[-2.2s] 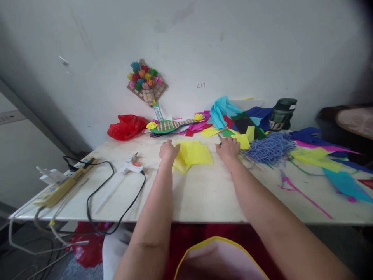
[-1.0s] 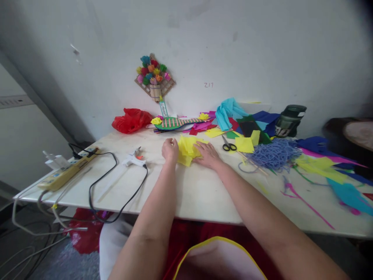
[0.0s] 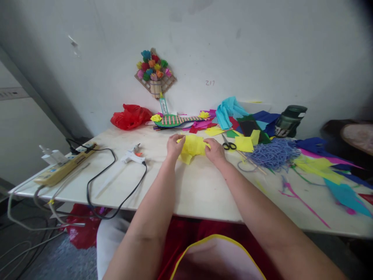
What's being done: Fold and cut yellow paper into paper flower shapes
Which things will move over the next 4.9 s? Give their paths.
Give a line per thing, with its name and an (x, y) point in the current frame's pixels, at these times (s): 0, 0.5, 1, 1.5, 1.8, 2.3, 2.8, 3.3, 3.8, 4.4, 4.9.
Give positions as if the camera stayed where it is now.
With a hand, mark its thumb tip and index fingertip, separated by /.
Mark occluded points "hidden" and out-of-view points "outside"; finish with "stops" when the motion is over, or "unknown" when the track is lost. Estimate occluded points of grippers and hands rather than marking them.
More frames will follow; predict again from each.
yellow paper sheet: (193, 145) (193, 146) (193, 145) (194, 145) (193, 144) (193, 144) (195, 145) (199, 143) (200, 145) (198, 150) (197, 157)
yellow paper sheet: (186, 158) (187, 160) (186, 160) (186, 160) (185, 160) (185, 159) (185, 160) (185, 158) (187, 139) stops
left hand: (183, 138)/(184, 136) (186, 151)/(187, 141) (184, 151)/(188, 146) (187, 147)/(187, 148) (185, 147)/(186, 148) (185, 147)/(186, 148) (185, 148)/(186, 148) (183, 141)/(184, 140) (188, 136)/(185, 134) (187, 139)/(184, 135) (193, 147)/(190, 147)
right hand: (208, 147)/(202, 141) (203, 150)/(198, 144) (194, 155)/(192, 148) (193, 157)/(192, 148) (196, 155)/(194, 146) (199, 154)/(195, 150) (204, 145)/(201, 143) (210, 139)/(210, 138) (209, 140)/(209, 139) (207, 144)/(206, 142) (204, 147)/(203, 145)

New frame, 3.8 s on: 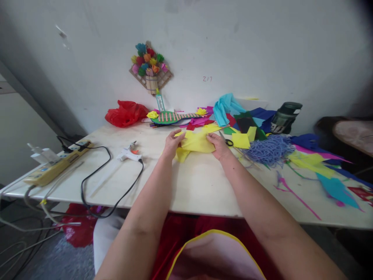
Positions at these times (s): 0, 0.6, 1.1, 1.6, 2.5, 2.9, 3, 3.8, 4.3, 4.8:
yellow paper sheet: (197, 142) (195, 147) (194, 154) stops
left hand: (185, 133)/(182, 131) (184, 136)/(181, 132) (190, 144)/(187, 144) (190, 146)/(187, 147) (191, 146)/(189, 147) (191, 146)/(189, 146) (191, 147)/(189, 146) (187, 145)/(190, 142) (189, 144)/(190, 143) (191, 145)/(191, 142)
right hand: (206, 137)/(206, 136) (204, 141)/(203, 139) (201, 144)/(200, 142) (200, 146)/(200, 145) (200, 147)/(200, 145) (200, 148)/(199, 145) (200, 148)/(199, 144) (203, 146)/(200, 143) (201, 144)/(200, 143) (199, 145)/(199, 143)

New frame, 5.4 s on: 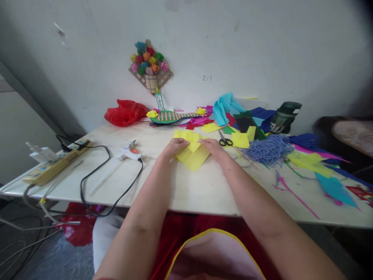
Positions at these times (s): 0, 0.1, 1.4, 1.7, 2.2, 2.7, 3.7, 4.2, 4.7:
yellow paper sheet: (194, 155) (194, 155) (194, 159) (194, 158) (195, 155) (195, 146) (196, 152) stops
left hand: (190, 144)/(189, 146) (190, 143)/(188, 146) (195, 148)/(192, 150) (195, 147)/(188, 151) (195, 144)/(192, 149) (191, 136)/(189, 141) (195, 138)/(191, 142) (193, 137)/(190, 142) (189, 136)/(188, 140)

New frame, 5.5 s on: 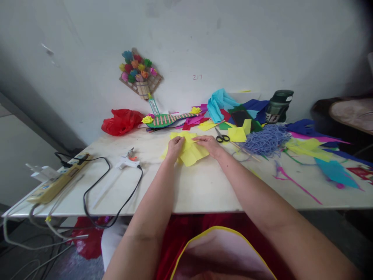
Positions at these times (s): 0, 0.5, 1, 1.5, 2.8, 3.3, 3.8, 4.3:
yellow paper sheet: (192, 151) (192, 151) (193, 148) (194, 149) (195, 156) stops
left hand: (185, 138)/(185, 142) (187, 138)/(186, 142) (188, 139)/(185, 137) (186, 138)/(185, 141) (193, 139)/(189, 149) (193, 141)/(192, 149) (194, 146)/(193, 148) (192, 144)/(190, 149)
right hand: (196, 143)/(193, 139) (197, 142)/(194, 139) (198, 140)/(196, 131) (198, 140)/(195, 132) (195, 144)/(194, 140) (195, 144)/(193, 141) (194, 145)/(195, 143) (195, 141)/(197, 143)

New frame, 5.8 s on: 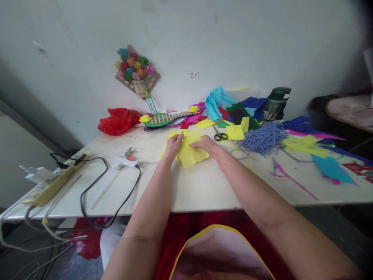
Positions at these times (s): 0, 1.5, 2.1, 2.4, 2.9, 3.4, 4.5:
right hand: (190, 146)/(189, 141) (195, 141)/(192, 140) (195, 141)/(193, 140) (195, 141)/(192, 138) (196, 137)/(192, 136) (193, 140)/(190, 135) (193, 137)/(192, 137)

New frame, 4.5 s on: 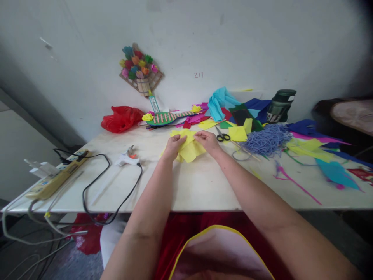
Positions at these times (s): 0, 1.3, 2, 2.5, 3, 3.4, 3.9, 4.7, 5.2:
yellow paper sheet: (191, 148) (192, 151) (194, 154) (195, 154) (195, 154) (195, 155) (194, 155) (187, 132) (192, 131)
left hand: (188, 137)/(188, 138) (185, 135)/(185, 140) (191, 141)/(186, 145) (191, 141)/(186, 146) (188, 139)/(182, 145) (189, 139)/(185, 144) (191, 142)/(186, 146) (177, 132)/(176, 135) (182, 133)/(180, 136)
right hand: (196, 137)/(194, 137) (193, 141)/(194, 144) (194, 141)/(196, 144) (194, 142)/(195, 143) (195, 142)/(196, 143) (194, 143)/(195, 144) (195, 141)/(195, 143) (195, 138)/(192, 142) (190, 142)/(190, 139)

